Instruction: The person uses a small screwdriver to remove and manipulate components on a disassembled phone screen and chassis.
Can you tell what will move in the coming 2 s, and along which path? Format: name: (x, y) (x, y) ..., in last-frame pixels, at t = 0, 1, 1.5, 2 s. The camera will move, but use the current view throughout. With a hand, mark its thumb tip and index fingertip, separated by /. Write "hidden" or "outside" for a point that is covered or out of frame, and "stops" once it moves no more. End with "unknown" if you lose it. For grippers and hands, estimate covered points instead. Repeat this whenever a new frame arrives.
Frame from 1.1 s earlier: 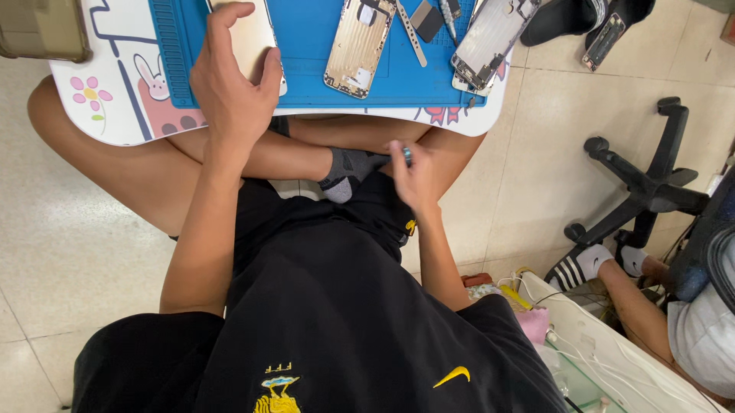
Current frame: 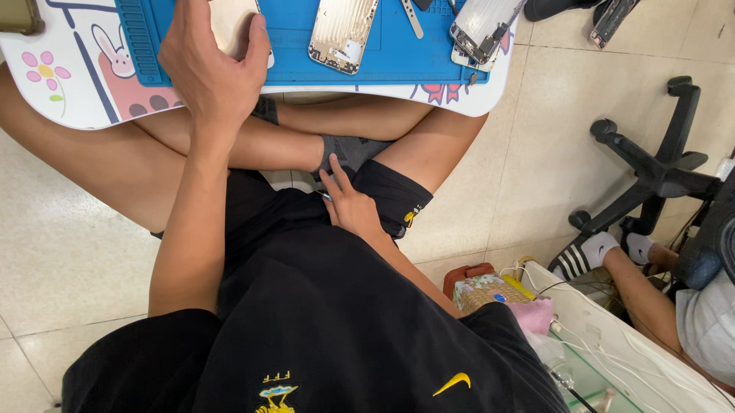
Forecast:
small screwdriver with blue cap: (325, 196) (404, 227) (410, 229) (417, 229)
right hand: (326, 199)/(322, 172) (397, 216)/(387, 213) (401, 223)/(392, 215) (405, 224)/(397, 214)

